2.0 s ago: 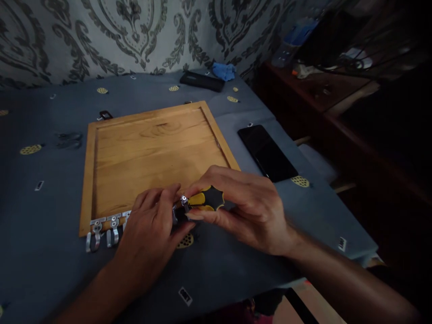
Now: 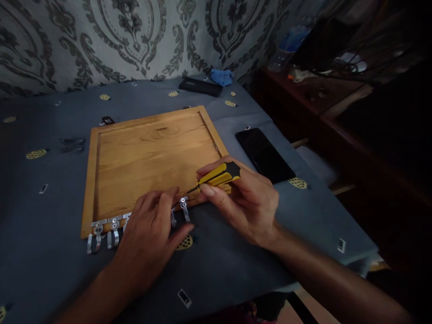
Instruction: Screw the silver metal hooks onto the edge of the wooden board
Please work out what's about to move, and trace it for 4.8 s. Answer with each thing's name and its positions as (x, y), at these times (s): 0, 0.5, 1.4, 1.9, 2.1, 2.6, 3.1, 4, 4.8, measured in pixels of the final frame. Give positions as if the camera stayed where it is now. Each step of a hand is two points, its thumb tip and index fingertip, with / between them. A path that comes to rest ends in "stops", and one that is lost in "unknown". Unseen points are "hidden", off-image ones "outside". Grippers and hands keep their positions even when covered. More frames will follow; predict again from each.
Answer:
yellow and black screwdriver: (215, 178) (210, 181) (227, 190) (214, 199) (205, 193) (197, 202) (195, 203) hidden hidden
left hand: (187, 217)/(182, 193) (186, 219)/(181, 193) (190, 219)/(184, 192) (186, 219)/(181, 193) (184, 218)/(181, 193) (184, 218)/(181, 192) (200, 209)/(226, 188) unknown
right hand: (199, 184)/(205, 193) (195, 187)/(203, 191) (210, 199)/(204, 193) (196, 209)/(194, 200) (190, 209)/(192, 200) (183, 220)/(178, 204) (190, 226)/(184, 206) (184, 229)/(185, 203) (184, 227)/(186, 203)

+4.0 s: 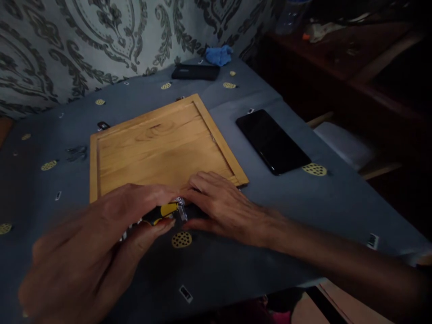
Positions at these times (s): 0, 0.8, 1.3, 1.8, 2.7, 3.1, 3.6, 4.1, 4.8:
yellow and black screwdriver: hidden hidden hidden hidden (98, 201) (98, 205) (92, 204) (94, 207) (82, 202)

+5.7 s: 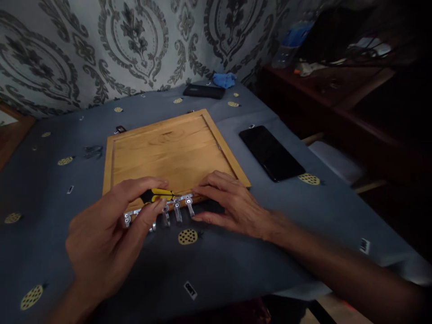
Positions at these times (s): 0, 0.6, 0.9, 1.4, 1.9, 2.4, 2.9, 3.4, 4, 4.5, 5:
yellow and black screwdriver: (159, 194) (134, 172) (153, 172) (162, 197) stops
silver metal hook: (92, 155) (92, 155) (92, 155) (92, 155) (92, 155) (92, 155) (89, 159) (83, 160) (90, 180) (81, 186) (80, 183)
left hand: (159, 197)/(162, 184) (123, 169)/(117, 152) (135, 161)/(131, 158) (130, 180)/(127, 176) (74, 172)/(68, 165) (89, 162)/(85, 155) (88, 161)/(85, 153) (86, 159)/(83, 154) (83, 178)/(83, 174) (94, 182)/(93, 184) (90, 183)/(92, 183)
right hand: (193, 222)/(192, 196) (216, 178)/(210, 172) (216, 173)/(210, 170) (227, 163)/(218, 164) (227, 157)/(221, 158) (226, 155)/(223, 158) (221, 158)/(221, 161) stops

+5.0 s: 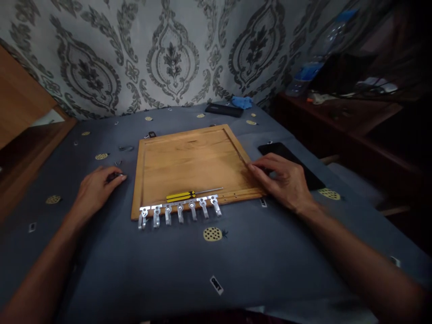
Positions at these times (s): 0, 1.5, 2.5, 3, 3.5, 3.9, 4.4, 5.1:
silver metal hook: (117, 175) (228, 205) (242, 199) (237, 199) stops
left hand: (125, 176)/(123, 177) (224, 212)/(237, 177) (226, 213)/(236, 175) (228, 217)/(237, 182) (225, 209)/(224, 175) (223, 219)/(232, 184) (228, 212)/(236, 187) (221, 212)/(232, 184)
right hand: (248, 167)/(246, 170) (238, 205)/(228, 203) (232, 204)/(243, 216) (230, 205)/(240, 216) (228, 206)/(240, 217) (228, 207)/(240, 216) (228, 207)/(238, 217) (241, 206)/(233, 209)

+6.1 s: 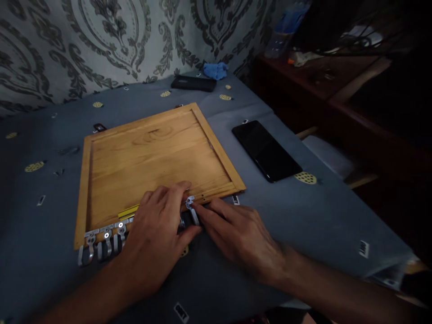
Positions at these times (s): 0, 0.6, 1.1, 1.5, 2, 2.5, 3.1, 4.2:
right hand: (204, 216)/(192, 207) (205, 216)/(193, 206) (204, 217)/(194, 207) (209, 217)/(194, 207) (214, 214)/(201, 179) (213, 215)/(196, 182) (206, 222)/(192, 189) (218, 212)/(201, 179)

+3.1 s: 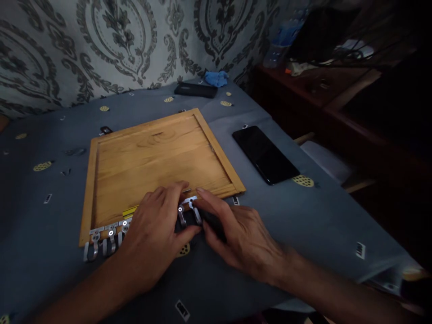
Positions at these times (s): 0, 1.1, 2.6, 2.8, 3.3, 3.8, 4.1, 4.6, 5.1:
left hand: (187, 220)/(190, 189) (189, 219)/(190, 192) (188, 218)/(190, 192) (188, 220)/(189, 191) (188, 220)/(190, 193) (188, 218)/(188, 192) (187, 217)/(190, 193) (190, 216)/(189, 196) (181, 221)/(179, 188)
right hand: (208, 221)/(195, 188) (219, 211)/(203, 179) (218, 213)/(200, 177) (217, 213)/(198, 179) (220, 213)/(204, 176) (218, 214)/(199, 177) (208, 223)/(193, 190) (197, 213)/(190, 188) (198, 213)/(190, 189)

